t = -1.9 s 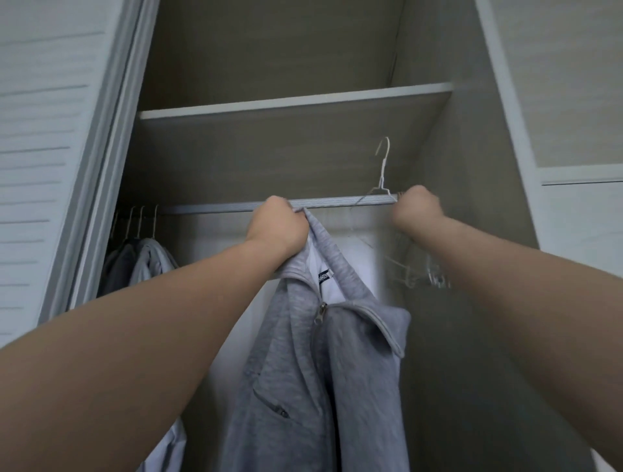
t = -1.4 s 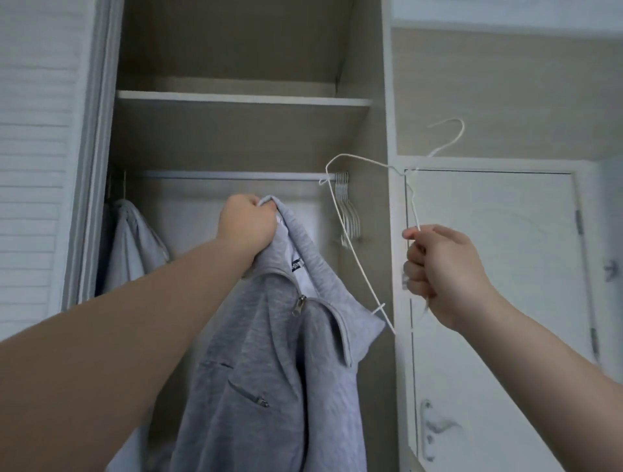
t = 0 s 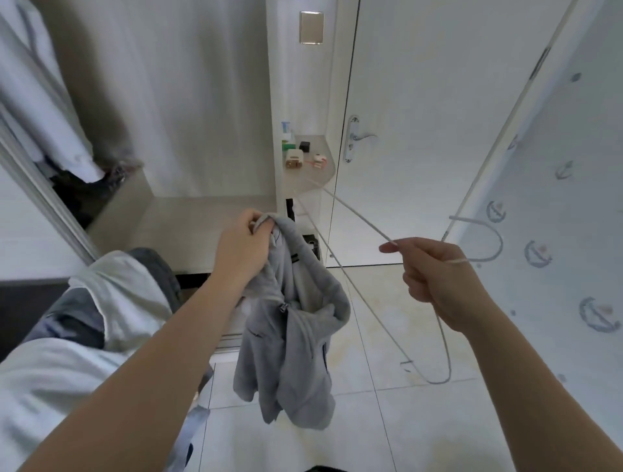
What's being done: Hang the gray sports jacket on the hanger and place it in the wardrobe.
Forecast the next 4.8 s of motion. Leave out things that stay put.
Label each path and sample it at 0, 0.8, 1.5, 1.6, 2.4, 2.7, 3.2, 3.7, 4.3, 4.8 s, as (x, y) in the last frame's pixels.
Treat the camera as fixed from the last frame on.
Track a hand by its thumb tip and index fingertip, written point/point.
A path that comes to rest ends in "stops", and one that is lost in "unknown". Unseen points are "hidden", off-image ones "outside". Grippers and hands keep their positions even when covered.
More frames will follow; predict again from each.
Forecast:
gray sports jacket: (290, 326) (282, 354) (293, 370) (293, 379) (268, 406) (265, 413) (271, 409) (267, 385) (272, 369) (276, 380)
white wire hanger: (409, 268) (341, 308) (346, 307) (347, 307) (289, 266) (284, 274) (266, 297) (227, 296) (231, 288) (232, 302)
left hand: (267, 214)/(272, 226) (315, 243)/(316, 250) (324, 289)/(310, 279) (337, 298)/(315, 287) (274, 272)/(281, 282) (270, 279)/(274, 289) (248, 299)/(257, 306) (212, 303)/(215, 307) (215, 297)/(218, 297) (214, 303)/(216, 311)
right hand: (401, 242)/(384, 250) (319, 294)/(321, 316) (346, 285)/(332, 301) (353, 274)/(346, 293) (301, 347)/(297, 337) (288, 373)/(298, 377) (344, 363)/(347, 357) (366, 327)/(371, 323) (368, 315)/(375, 303) (358, 305)/(359, 301)

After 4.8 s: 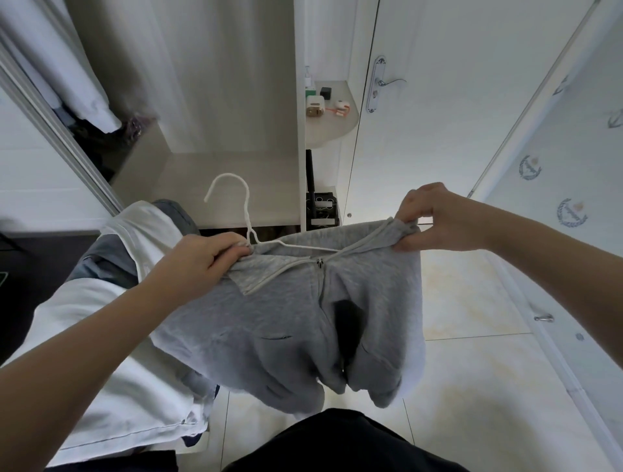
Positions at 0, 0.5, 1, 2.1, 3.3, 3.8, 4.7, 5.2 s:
gray sports jacket: (307, 316) (301, 307) (318, 321) (303, 282) (306, 278) (323, 268) (318, 316) (306, 308)
white wire hanger: (261, 243) (308, 220) hidden (333, 193) (285, 168) (268, 146) (346, 182) (342, 164)
left hand: (244, 244)/(245, 252) (305, 218)/(295, 228) (291, 277)/(293, 278) (271, 164)/(276, 175) (247, 172)/(243, 180) (236, 160)/(236, 172) (239, 201)/(217, 222) (233, 201)/(207, 219)
right hand: (390, 247)/(392, 242) (322, 236)/(336, 239) (338, 214)/(359, 213) (327, 194)/(339, 219) (396, 221)/(420, 233) (403, 169)/(408, 181) (375, 188)/(369, 205) (366, 174)/(367, 193)

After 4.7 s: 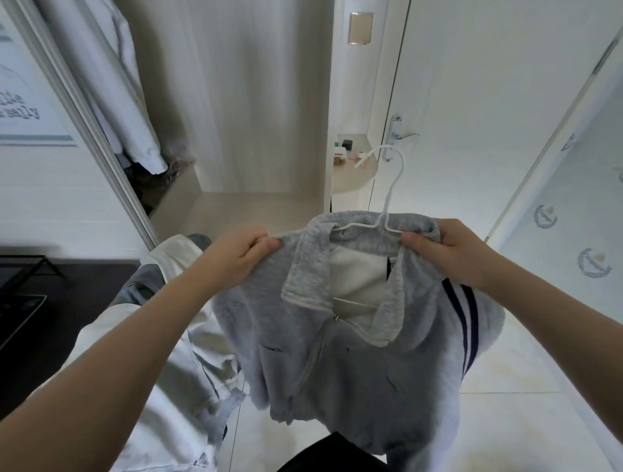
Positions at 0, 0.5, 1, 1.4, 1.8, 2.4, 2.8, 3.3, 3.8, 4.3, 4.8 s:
gray sports jacket: (350, 350) (339, 343) (349, 325) (342, 325) (337, 316) (311, 223) (294, 120) (208, 22) outside outside outside
white wire hanger: (378, 227) (374, 211) (382, 202) (385, 199) (327, 161) (296, 25) outside outside outside outside outside
left hand: (280, 239)/(258, 257) (279, 240)/(253, 254) (248, 217)/(243, 217) (233, 205)/(243, 208) (253, 174)/(262, 178) (246, 58)/(253, 68) outside outside outside outside outside
right hand: (405, 233)/(399, 248) (396, 221)/(395, 237) (406, 212)/(401, 226) (415, 211)/(405, 225) (367, 187)/(355, 180) (358, 111)/(383, 134) outside/(306, 4) outside outside outside outside

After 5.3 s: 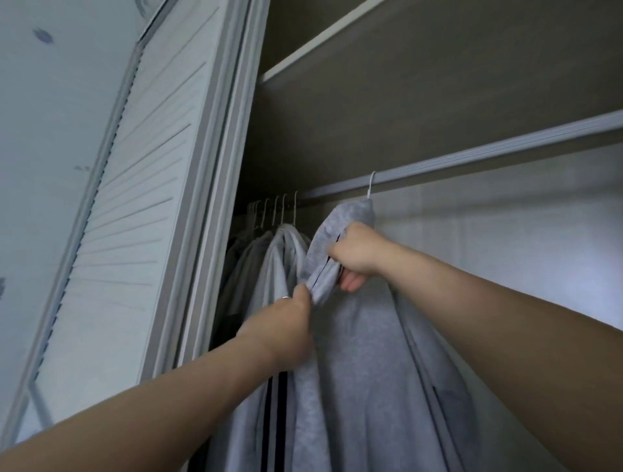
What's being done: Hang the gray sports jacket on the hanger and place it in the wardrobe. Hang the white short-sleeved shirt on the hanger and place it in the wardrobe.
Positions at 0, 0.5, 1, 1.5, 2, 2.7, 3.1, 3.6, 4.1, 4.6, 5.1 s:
gray sports jacket: (355, 360) (297, 349) (305, 352) outside outside hidden hidden hidden hidden hidden hidden
white wire hanger: (369, 193) (305, 205) (300, 202) (300, 202) hidden hidden hidden hidden hidden hidden hidden
left hand: (302, 327)/(303, 309) (259, 342)/(264, 301) (269, 333)/(278, 306) outside/(168, 402) unknown
right hand: (335, 249)/(342, 273) (290, 265)/(293, 271) (308, 266)/(317, 245) (253, 440)/(285, 359) unknown

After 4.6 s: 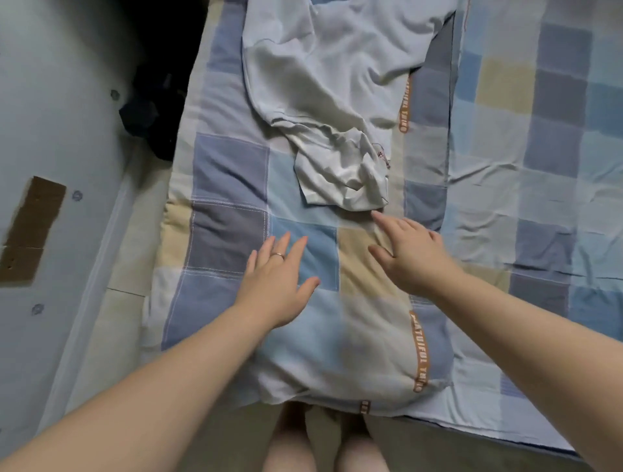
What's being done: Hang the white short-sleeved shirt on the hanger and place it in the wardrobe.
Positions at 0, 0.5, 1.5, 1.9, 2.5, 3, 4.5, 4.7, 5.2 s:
white short-sleeved shirt: (336, 88) (337, 122) (466, 306) (555, 261) (595, 208) outside outside outside outside
left hand: (316, 274)/(301, 232) (319, 192)/(322, 185) unknown
right hand: (372, 241)/(374, 209) (360, 206)/(356, 186) unknown

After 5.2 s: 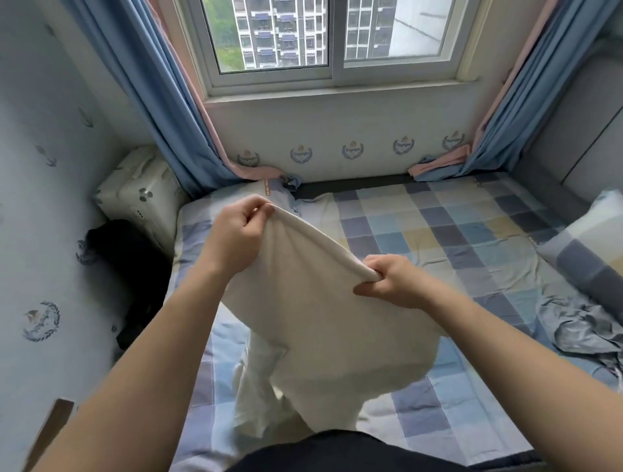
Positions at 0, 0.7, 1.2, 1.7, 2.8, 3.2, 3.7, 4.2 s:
white short-sleeved shirt: (326, 326) (369, 290) (351, 302) (327, 331) (342, 322) (327, 347) (384, 336) (363, 314)
left hand: (270, 206)/(275, 217) (364, 259)/(345, 226) (314, 230)/(327, 237) (281, 215)/(300, 221) (323, 273)/(326, 284) (315, 274)/(318, 281) (385, 299)/(356, 287) (296, 264)/(307, 262)
right hand: (354, 290)/(363, 293) (349, 188)/(358, 188) (355, 224)/(349, 218) (348, 286)/(359, 305) (367, 308)/(370, 268) (372, 305)/(364, 308) (365, 249)/(351, 244) (416, 251)/(407, 256)

